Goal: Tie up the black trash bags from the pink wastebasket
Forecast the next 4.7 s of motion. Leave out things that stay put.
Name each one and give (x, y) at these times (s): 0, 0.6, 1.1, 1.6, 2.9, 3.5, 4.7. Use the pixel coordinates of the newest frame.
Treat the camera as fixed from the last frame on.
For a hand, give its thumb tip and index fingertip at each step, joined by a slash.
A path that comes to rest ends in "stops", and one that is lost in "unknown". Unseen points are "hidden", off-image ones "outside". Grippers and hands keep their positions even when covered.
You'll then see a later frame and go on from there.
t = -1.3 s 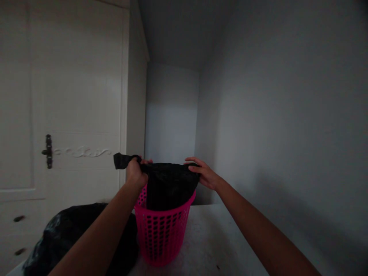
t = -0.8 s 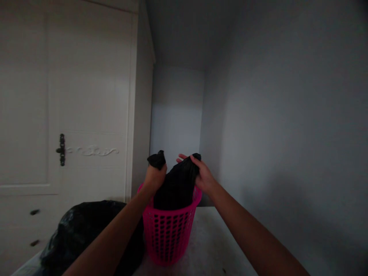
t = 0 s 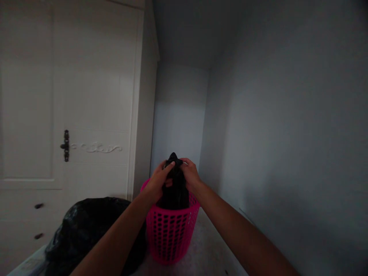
left hand: (177, 161)/(174, 163) (173, 163)/(174, 167) (167, 162)/(170, 160) (165, 160)/(169, 164) (172, 173)/(177, 168) (176, 165)/(175, 168) (169, 166)/(170, 172)
right hand: (175, 164)/(177, 161) (169, 167)/(167, 173) (171, 161)/(173, 160) (162, 174)/(161, 163) (176, 180)/(174, 177) (175, 175)/(169, 173) (176, 178)/(185, 185)

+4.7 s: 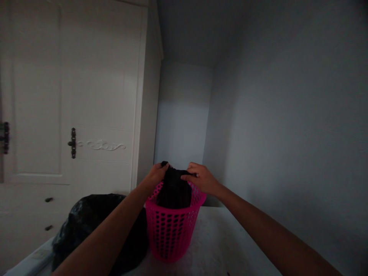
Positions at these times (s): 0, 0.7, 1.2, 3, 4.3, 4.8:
small filled black trash bag: (174, 195) (172, 200) (169, 201) (241, 233) (237, 229) (237, 229)
left hand: (172, 164)/(172, 171) (158, 171)/(156, 174) (144, 222)/(132, 208) unknown
right hand: (179, 176)/(187, 184) (199, 185)/(200, 184) (175, 192)/(172, 186) (243, 204)/(242, 203) (206, 256)/(204, 259) (211, 252)/(210, 253)

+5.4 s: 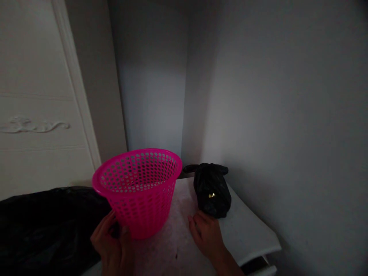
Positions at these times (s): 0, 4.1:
large empty black trash bag: (49, 232) (144, 153)
right hand: (192, 217)/(193, 228) (182, 135)/(177, 137)

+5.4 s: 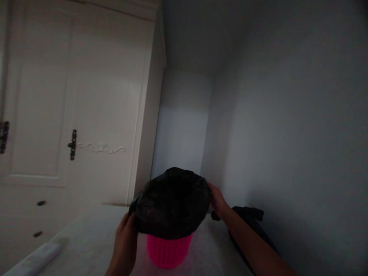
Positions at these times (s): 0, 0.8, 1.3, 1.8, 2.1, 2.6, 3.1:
large empty black trash bag: (171, 203) (172, 202) (172, 208) (172, 215) (173, 211) (177, 211) (182, 216)
left hand: (142, 212)/(141, 207) (147, 193)/(145, 190) (152, 199)/(151, 198) (144, 208)/(139, 209) (163, 205)/(168, 194) (165, 219)/(175, 202) (169, 219)/(169, 212)

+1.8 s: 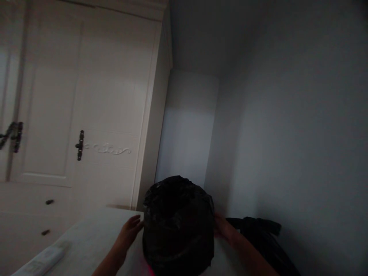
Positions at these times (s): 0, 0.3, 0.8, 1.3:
large empty black trash bag: (178, 224) (180, 223) (185, 223) (189, 227)
left hand: (148, 215)/(143, 215) (169, 216)/(175, 203) (172, 232)/(182, 213) (176, 232)/(175, 223)
right hand: (206, 215)/(205, 218) (210, 189)/(203, 185) (181, 224)/(184, 230) (187, 216)/(184, 211)

